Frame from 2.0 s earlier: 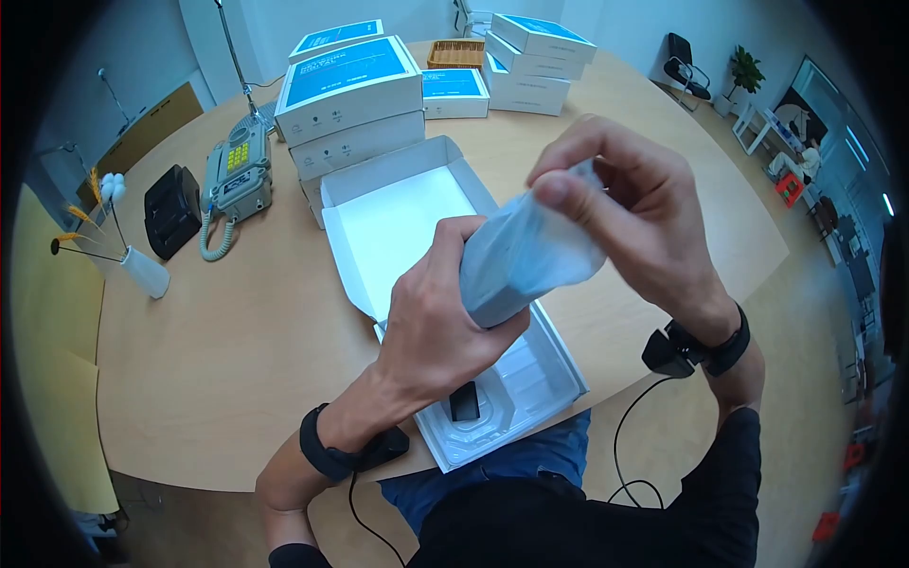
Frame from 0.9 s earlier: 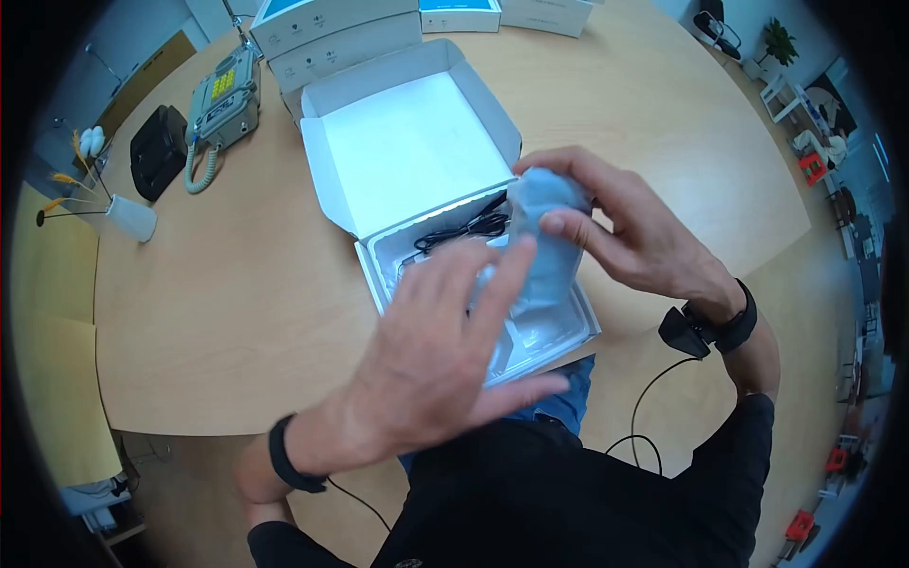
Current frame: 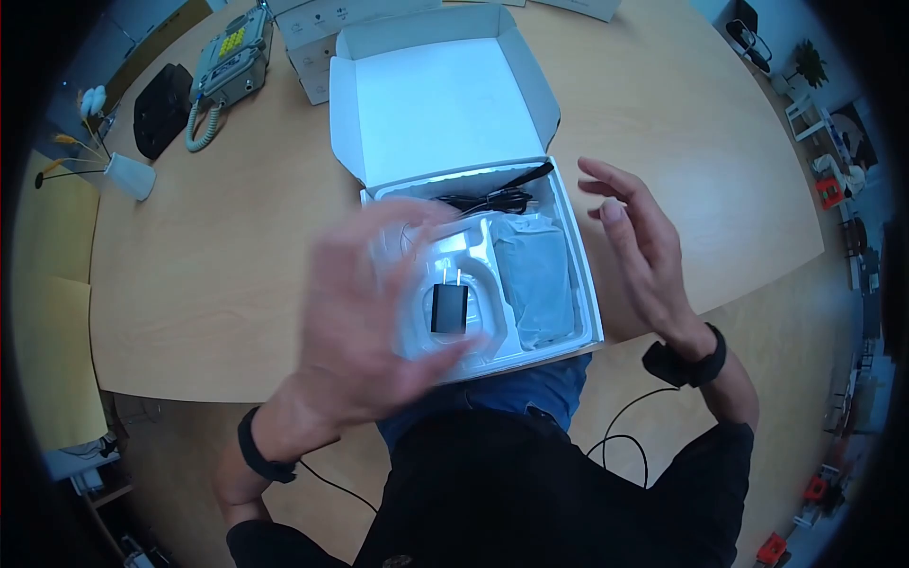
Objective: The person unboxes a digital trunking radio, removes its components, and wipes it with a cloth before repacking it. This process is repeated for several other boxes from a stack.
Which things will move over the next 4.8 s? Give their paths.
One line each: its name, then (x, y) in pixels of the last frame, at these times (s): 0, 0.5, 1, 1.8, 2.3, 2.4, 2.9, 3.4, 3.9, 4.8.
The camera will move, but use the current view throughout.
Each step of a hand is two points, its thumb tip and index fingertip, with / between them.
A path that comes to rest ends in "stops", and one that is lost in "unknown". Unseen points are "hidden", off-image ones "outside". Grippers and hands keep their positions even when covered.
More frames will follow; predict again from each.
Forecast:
white and blue radio box: (469, 206) (468, 197) (469, 191) (467, 191) (484, 191) (482, 192) (482, 200) (471, 210) (491, 217) (495, 223)
left hand: (467, 327)/(433, 212) (349, 154)/(361, 166) (339, 163)/(341, 203) (345, 178)/(347, 196) (356, 191)/(355, 191) (357, 193)/(357, 189) (364, 200)/(359, 200) (371, 217)/(356, 193) (379, 238)/(368, 199) (372, 248)/(379, 223)
right hand: (603, 204)/(588, 166) (547, 94)/(533, 92) (561, 212)/(577, 208) (548, 212)/(549, 200) (620, 85)/(635, 68) (599, 100)/(604, 77) (586, 139)/(580, 134) (578, 142)/(570, 139) (576, 159)/(565, 153) (580, 157)/(571, 145)

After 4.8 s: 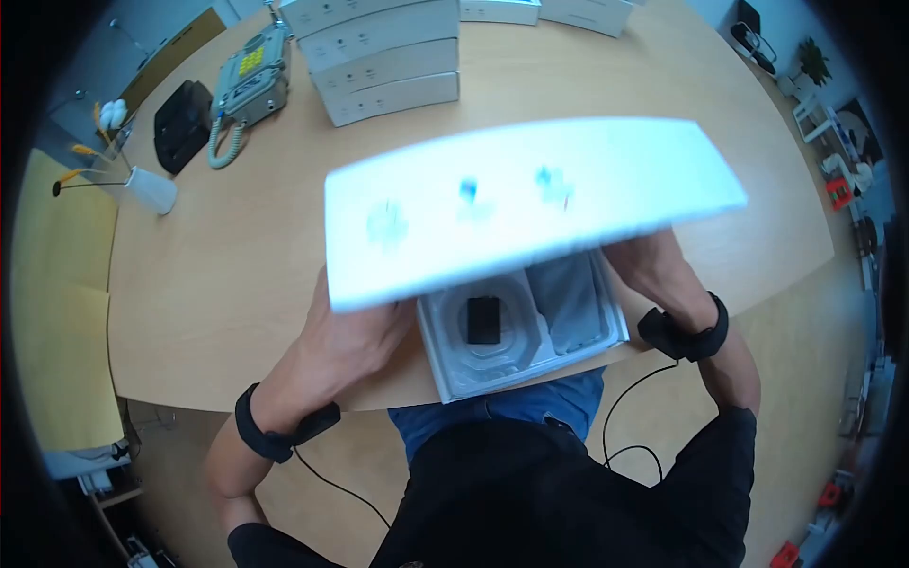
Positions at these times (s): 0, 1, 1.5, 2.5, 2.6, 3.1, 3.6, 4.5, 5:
white and blue radio box: (518, 256) (512, 248) (508, 249) (490, 281) (480, 273) (497, 309) (520, 277) (512, 260) (503, 245)
left hand: (408, 276)/(415, 254) (413, 255)/(406, 253) (415, 256)/(413, 254) (453, 320)/(424, 241) (444, 324)/(417, 242) (457, 401)/(452, 363) (428, 338)/(406, 227) (341, 246)/(342, 226) (368, 249)/(373, 169)
right hand: (593, 194)/(585, 182) (599, 196)/(596, 189) (598, 207)/(592, 195) (568, 336)/(559, 260) (561, 332)/(563, 253) (550, 379)/(566, 337) (613, 295)/(627, 197) (672, 215)/(660, 213) (651, 228)/(627, 164)

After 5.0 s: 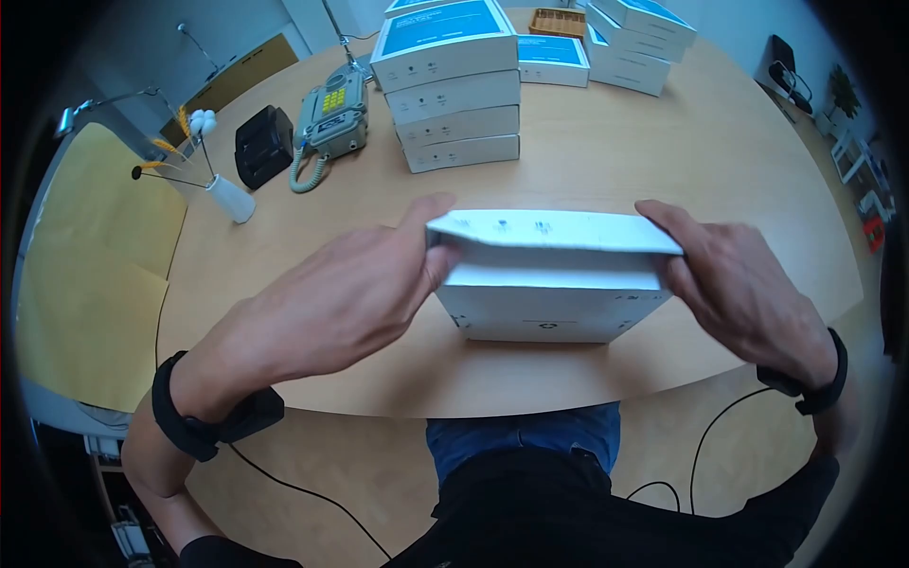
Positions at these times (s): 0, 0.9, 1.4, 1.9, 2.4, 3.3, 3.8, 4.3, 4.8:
white and blue radio box: (548, 273) (537, 288) (518, 225) (522, 214) (469, 26) (438, 16) stops
left hand: (447, 261)/(453, 205) (458, 335)/(452, 258) (459, 266)/(448, 210) (470, 262)/(444, 200) (379, 70)/(345, 23) (356, 24)/(375, 26) (370, 111)/(408, 108) (393, 122)/(410, 120) (406, 124)/(409, 119)
right hand: (665, 260)/(648, 209) (632, 356)/(640, 280) (575, 263)/(584, 215) (578, 269)/(593, 212) (587, 54)/(589, 18) outside (534, 83)/(517, 93) (501, 129)/(512, 101) (499, 147)/(511, 97)

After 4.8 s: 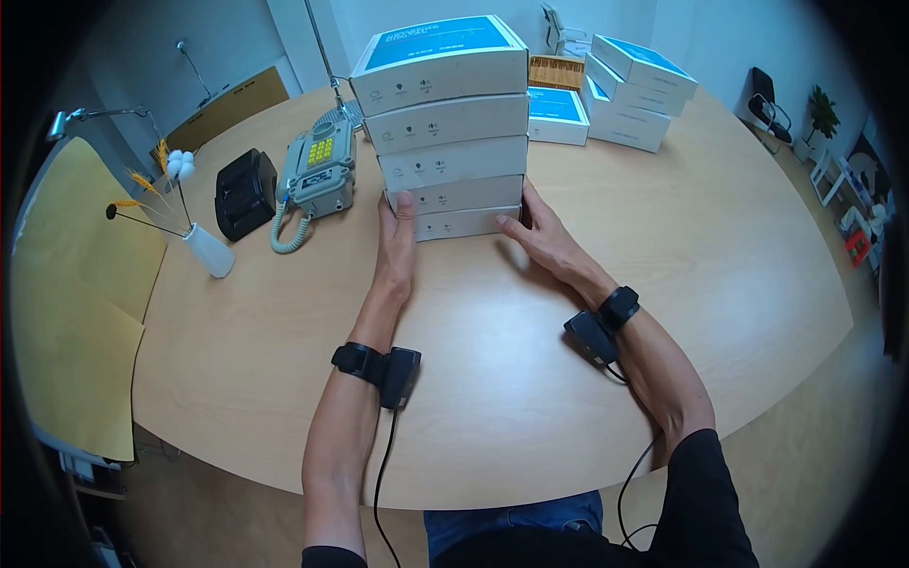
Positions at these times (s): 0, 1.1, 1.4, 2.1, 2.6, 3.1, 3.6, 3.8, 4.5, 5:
left hand: (400, 191)/(401, 181) (380, 192)/(395, 185) (325, 208)/(349, 190) (323, 209)/(353, 212) (334, 203)/(356, 201) (341, 199)/(363, 199) (343, 199)/(365, 197) (345, 199)/(367, 198) (346, 198)/(369, 198) (349, 197)/(374, 198)
right hand: (500, 220)/(513, 162) (503, 206)/(516, 166) (586, 169)/(566, 176) (600, 171)/(597, 197) (596, 177)/(573, 176) (586, 168)/(560, 214) (579, 200)/(567, 196) (580, 180)/(571, 198) (578, 176)/(564, 212) (565, 173)/(543, 213)

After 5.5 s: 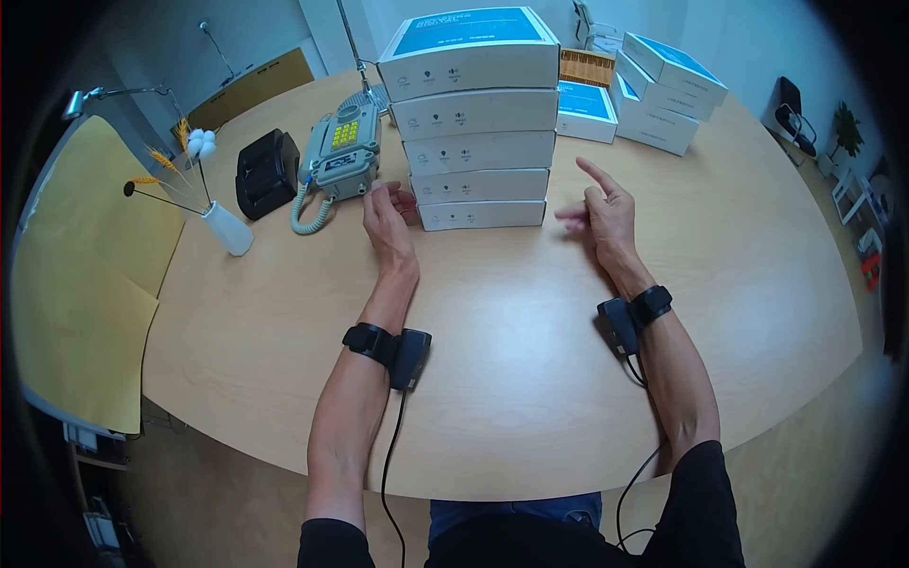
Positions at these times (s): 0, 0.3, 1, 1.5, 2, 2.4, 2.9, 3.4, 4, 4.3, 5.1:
left hand: (373, 181)/(398, 184) (374, 181)/(398, 185) (378, 182)/(402, 185) (378, 183)/(402, 186) (401, 174)/(418, 166) (401, 178)/(419, 165) (407, 175)/(418, 170) stops

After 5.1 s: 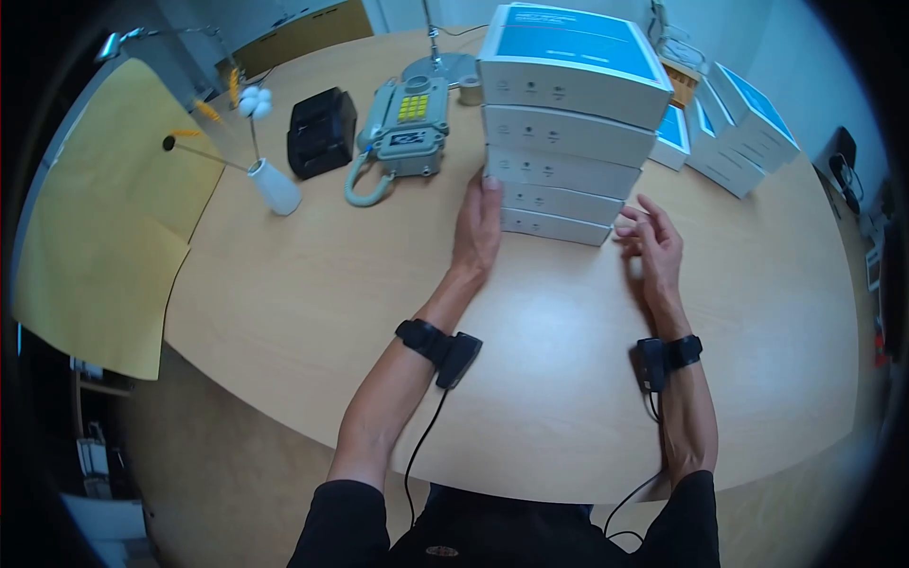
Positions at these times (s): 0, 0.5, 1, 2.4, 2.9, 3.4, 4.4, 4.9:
white and blue radio box: (574, 64) (574, 64) (574, 64) (574, 64) (574, 64) (574, 64) (622, 228) (591, 394)
left hand: (490, 178)/(493, 166) (486, 182)/(481, 162) (492, 182)/(485, 168) (491, 182)/(488, 166) (511, 187)/(504, 154) (509, 199)/(491, 156) (583, 391)/(542, 270) (520, 448)/(560, 439)
right hand: (642, 215)/(638, 197) (674, 200)/(671, 176) unknown

